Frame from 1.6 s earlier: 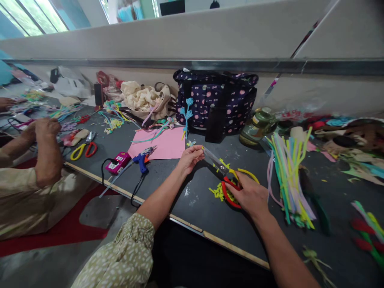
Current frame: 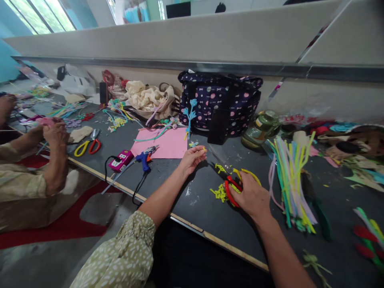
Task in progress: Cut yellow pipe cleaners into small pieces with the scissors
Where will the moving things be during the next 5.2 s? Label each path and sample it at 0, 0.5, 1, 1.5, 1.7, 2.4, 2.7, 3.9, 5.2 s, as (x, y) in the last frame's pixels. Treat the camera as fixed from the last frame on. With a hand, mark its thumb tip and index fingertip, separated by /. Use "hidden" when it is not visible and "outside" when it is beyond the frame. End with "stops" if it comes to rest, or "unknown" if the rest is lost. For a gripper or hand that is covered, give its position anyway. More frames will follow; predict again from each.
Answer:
left hand: (206, 151)/(204, 148) (205, 151)/(203, 148) (203, 148)/(199, 147) (205, 150)/(202, 147) (207, 151)/(204, 148) (207, 151)/(204, 148) (207, 152)/(204, 148) (203, 149)/(201, 145) (199, 149)/(195, 147)

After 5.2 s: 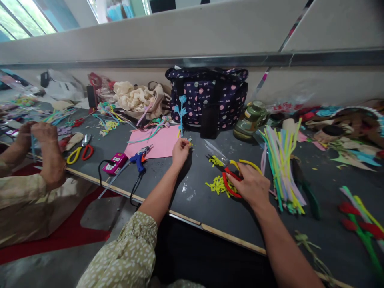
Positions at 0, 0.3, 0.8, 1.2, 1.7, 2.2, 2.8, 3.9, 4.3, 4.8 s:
red and yellow handled scissors: (229, 170) (228, 168) (220, 169) (221, 161) (246, 169) (242, 171) (242, 173) (243, 168) (243, 169) (246, 169)
short yellow pipe cleaner piece: (190, 144) (195, 152) (179, 138) (187, 142) hidden hidden hidden hidden hidden hidden
left hand: (192, 146)/(188, 144) (196, 152)/(193, 149) (180, 140)/(177, 140) (188, 143)/(184, 141) (201, 153)/(201, 151) (201, 160)/(200, 157) (202, 178)/(200, 177) (203, 174)/(201, 173) (202, 174)/(201, 170) (207, 185)/(209, 180)
right hand: (228, 174)/(236, 164) (227, 174)/(235, 165) (219, 174)/(226, 164) (219, 165)/(229, 163) (243, 172)/(250, 168) (241, 173)/(246, 171) (240, 175)/(246, 173) (242, 171)/(249, 170) stops

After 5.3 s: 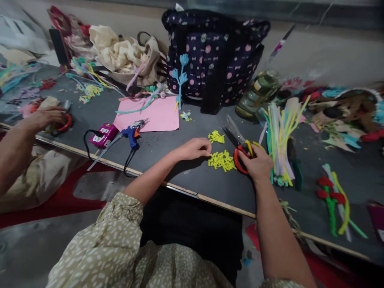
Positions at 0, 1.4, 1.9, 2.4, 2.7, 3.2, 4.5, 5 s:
red and yellow handled scissors: (241, 147) (215, 143) stops
left hand: (211, 155)/(209, 155) (190, 119)/(188, 121) (192, 119)/(190, 121) (192, 119)/(189, 121) stops
right hand: (239, 150)/(247, 146) (213, 148)/(220, 137) (214, 149)/(220, 138) (213, 149)/(219, 139) stops

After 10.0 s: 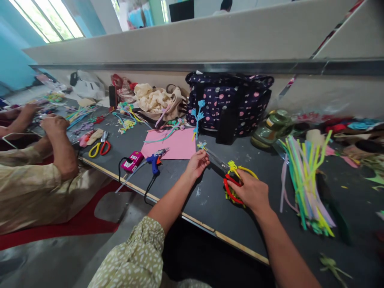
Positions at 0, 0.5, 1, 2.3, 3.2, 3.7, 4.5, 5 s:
red and yellow handled scissors: (230, 176) (230, 175) (230, 175) (229, 175) (229, 175) (231, 173) (247, 167) (247, 168)
left hand: (208, 152)/(205, 154) (207, 152)/(205, 153) (207, 151)/(203, 151) (210, 153)/(205, 155) (210, 153)/(206, 155) (210, 153)/(206, 153) (210, 159)/(211, 159) (218, 169)/(224, 154)
right hand: (229, 180)/(236, 170) (230, 180)/(236, 170) (230, 181)/(236, 170) (229, 180)/(234, 170) (229, 180)/(234, 172) (229, 179)/(238, 170) (245, 172)/(251, 172) (246, 172)/(251, 174)

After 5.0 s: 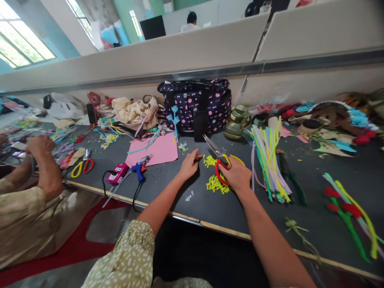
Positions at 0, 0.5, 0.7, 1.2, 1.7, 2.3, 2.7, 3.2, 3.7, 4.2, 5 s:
left hand: (197, 166)/(200, 151) (180, 151)/(182, 143) (186, 154)/(186, 149) (187, 154)/(186, 149) (203, 176)/(201, 175) (213, 180)/(208, 178) (212, 177)/(208, 177) (207, 173)/(208, 173) (208, 174)/(212, 173) (208, 170)/(209, 173) (209, 171)/(206, 170)
right hand: (220, 163)/(226, 165) (219, 163)/(225, 164) (218, 164)/(224, 163) (218, 164)/(224, 163) (221, 164)/(227, 163) (217, 164)/(222, 166) (219, 164)/(222, 163) (219, 166)/(223, 163) (219, 173)/(223, 165) (220, 166)/(226, 162) (219, 165)/(224, 160)

